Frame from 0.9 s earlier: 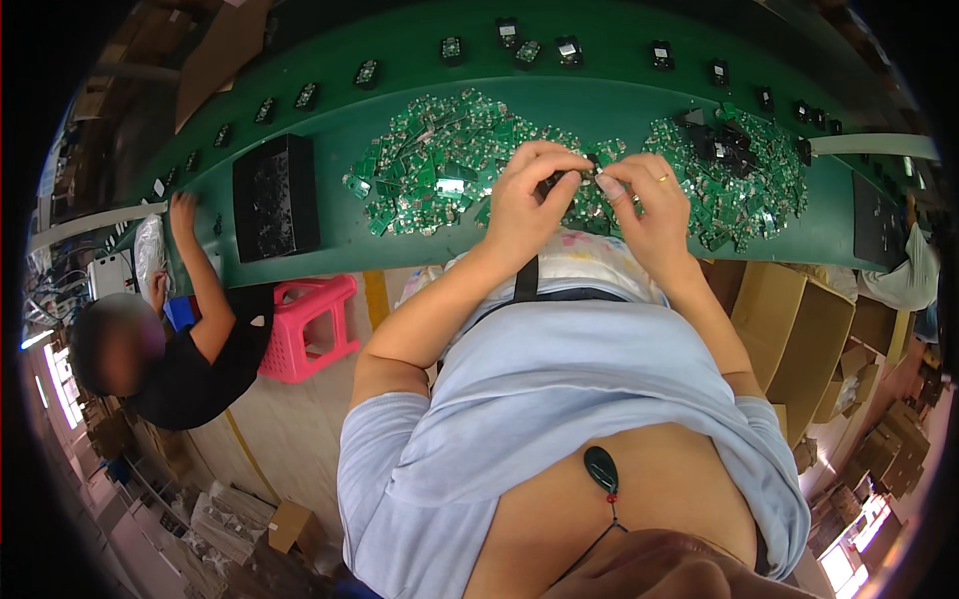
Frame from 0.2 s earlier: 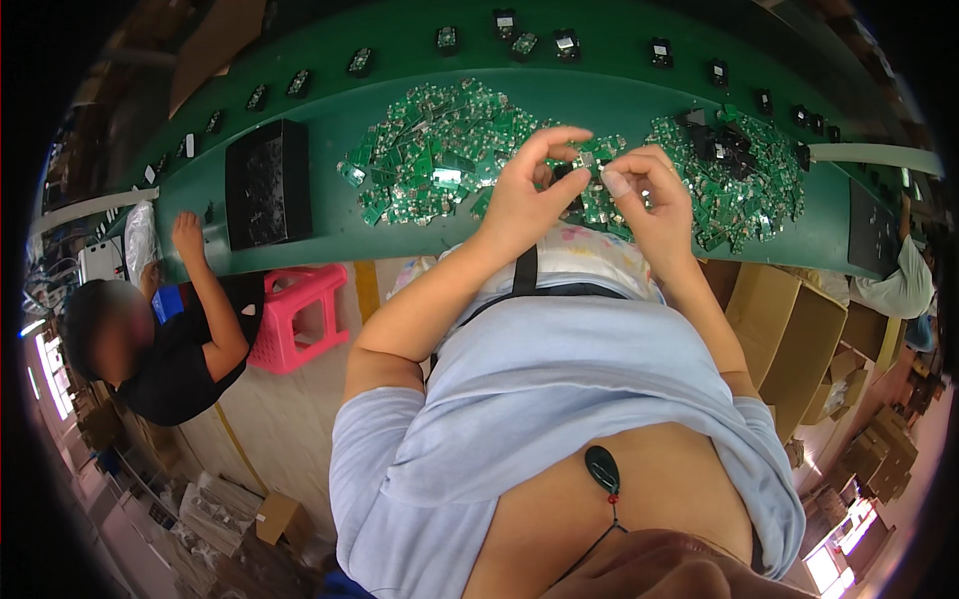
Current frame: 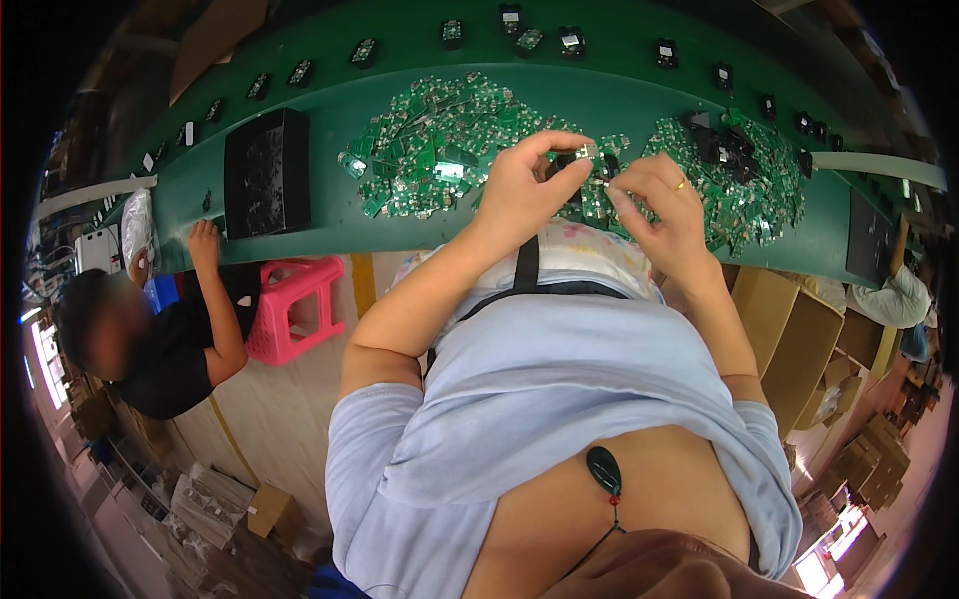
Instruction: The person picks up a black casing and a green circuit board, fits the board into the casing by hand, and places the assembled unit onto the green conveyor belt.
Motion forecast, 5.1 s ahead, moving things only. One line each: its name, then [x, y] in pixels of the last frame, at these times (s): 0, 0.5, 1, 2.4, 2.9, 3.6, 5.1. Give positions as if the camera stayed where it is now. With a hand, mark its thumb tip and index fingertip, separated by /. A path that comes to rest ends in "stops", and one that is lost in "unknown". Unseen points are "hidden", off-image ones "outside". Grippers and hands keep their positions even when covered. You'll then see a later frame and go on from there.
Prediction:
black plastic casing: [566, 163] [560, 171] [564, 171] [585, 141] [594, 125] [597, 61] [571, 30]
green circuit board: [593, 154] [594, 154] [598, 155] [606, 145] [595, 123] [595, 61] [571, 28]
black plastic casing: [511, 19] [511, 19] [511, 19] [511, 19] [511, 19] [511, 19] [521, 141]
left hand: [585, 167]/[589, 146] [586, 166]/[590, 142] [590, 168]/[594, 145] [582, 153]/[579, 146] [586, 147]/[578, 137] [587, 50]/[572, 43] [506, 164]/[504, 164]
right hand: [615, 193]/[620, 182] [617, 197]/[615, 183] [619, 200]/[606, 188] [616, 164]/[618, 157] [606, 147]/[606, 138] [599, 68]/[597, 70] [593, 149]/[597, 135]

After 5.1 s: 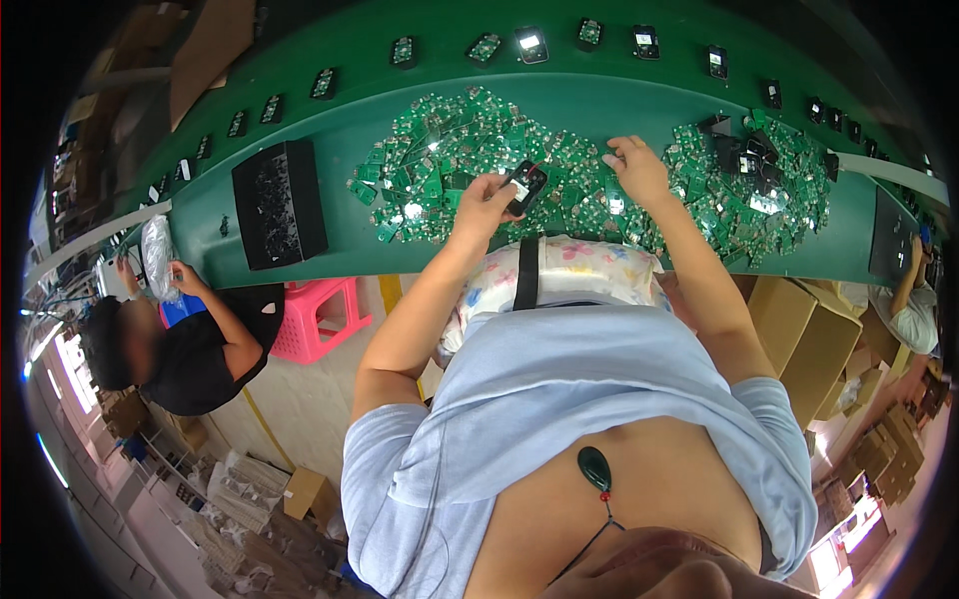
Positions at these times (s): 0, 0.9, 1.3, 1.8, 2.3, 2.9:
black plastic casing: [523, 187] [575, 196] [590, 215] [583, 207] [578, 217] [568, 234]
green circuit board: hidden [613, 219] [618, 221] [620, 195] [607, 205] [603, 206]
left hand: [516, 184]/[514, 182] [567, 188]/[582, 186] [579, 209]/[583, 201] [576, 202]/[575, 190] [582, 204]/[577, 189] [588, 216]/[592, 189]
right hand: [607, 157]/[612, 142] [621, 216]/[615, 208] [619, 206]/[616, 190] [649, 212]/[662, 195] [632, 215]/[642, 201] [618, 224]/[625, 220]

